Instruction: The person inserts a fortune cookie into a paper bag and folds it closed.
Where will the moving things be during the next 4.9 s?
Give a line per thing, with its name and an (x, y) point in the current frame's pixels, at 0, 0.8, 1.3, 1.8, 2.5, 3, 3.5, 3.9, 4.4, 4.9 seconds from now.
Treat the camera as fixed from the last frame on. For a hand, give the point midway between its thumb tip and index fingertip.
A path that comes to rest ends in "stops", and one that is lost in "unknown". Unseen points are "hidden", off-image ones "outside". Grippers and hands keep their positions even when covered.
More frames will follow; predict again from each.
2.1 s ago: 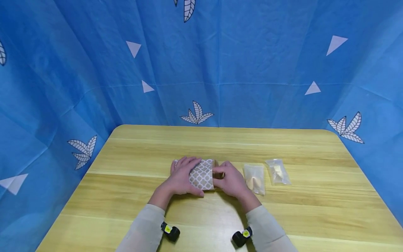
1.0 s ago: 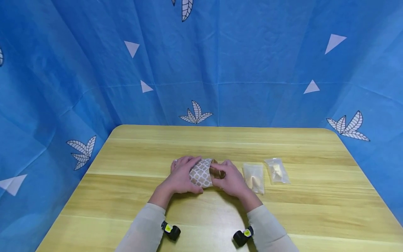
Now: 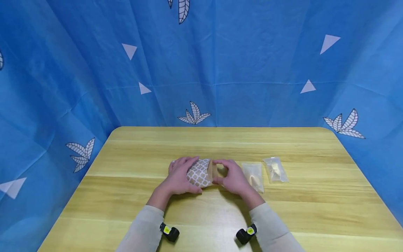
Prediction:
wrapped fortune cookie: (253, 178) (253, 178) (253, 178) (252, 177) (250, 178) (251, 178) (246, 177) (238, 175) (230, 175) (222, 174)
right hand: (214, 170) (245, 169) (255, 173) (257, 175) (255, 177) (256, 178) (252, 176) (243, 175) (235, 174) (228, 173)

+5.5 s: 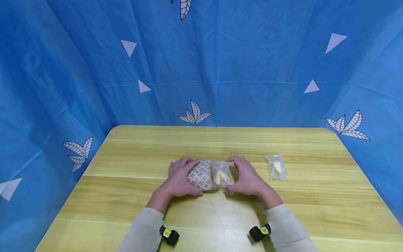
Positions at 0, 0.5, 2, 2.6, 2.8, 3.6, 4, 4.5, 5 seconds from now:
wrapped fortune cookie: (221, 175) (218, 175) (213, 174) (213, 173) (213, 173) hidden hidden hidden hidden
right hand: (226, 174) (222, 175) (221, 173) (215, 173) (216, 173) (212, 174) (217, 173) (238, 168) (264, 165)

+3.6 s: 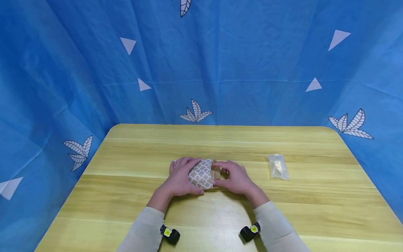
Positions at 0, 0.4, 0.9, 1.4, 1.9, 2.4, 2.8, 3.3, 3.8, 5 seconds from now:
wrapped fortune cookie: (278, 167) (278, 167) (278, 167) (278, 167) (279, 167) (278, 166) (277, 166) (277, 166) (278, 167) (265, 170)
right hand: (213, 173) (218, 172) (238, 168) (265, 164) (276, 165) (276, 165) (280, 166) (280, 167) (281, 168) (270, 171)

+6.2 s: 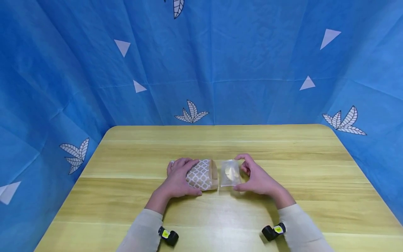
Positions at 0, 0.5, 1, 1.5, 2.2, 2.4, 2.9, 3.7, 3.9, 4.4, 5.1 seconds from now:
wrapped fortune cookie: (230, 174) (223, 173) (220, 174) (218, 174) (217, 174) (216, 175) stops
right hand: (235, 173) (228, 174) (224, 174) (222, 174) (219, 174) (219, 174) (225, 174) (222, 175) (221, 175) (220, 174) (218, 173)

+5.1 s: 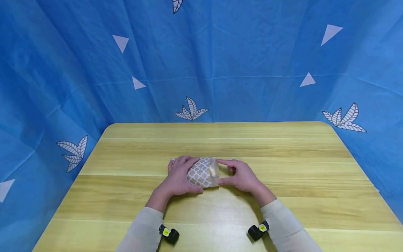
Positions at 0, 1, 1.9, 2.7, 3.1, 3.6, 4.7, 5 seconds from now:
patterned paper bag: (195, 172) (196, 171) (196, 177) (202, 186) (202, 185) (202, 184) (208, 165) (208, 159)
wrapped fortune cookie: (213, 172) hidden hidden hidden hidden hidden (209, 153) (209, 154)
left hand: (203, 172) (205, 171) (202, 168) (197, 168) (194, 161) (191, 160) (193, 150) (192, 150)
right hand: (218, 170) (213, 170) (220, 163) (225, 163) (222, 164) (219, 164) (231, 152) (230, 152)

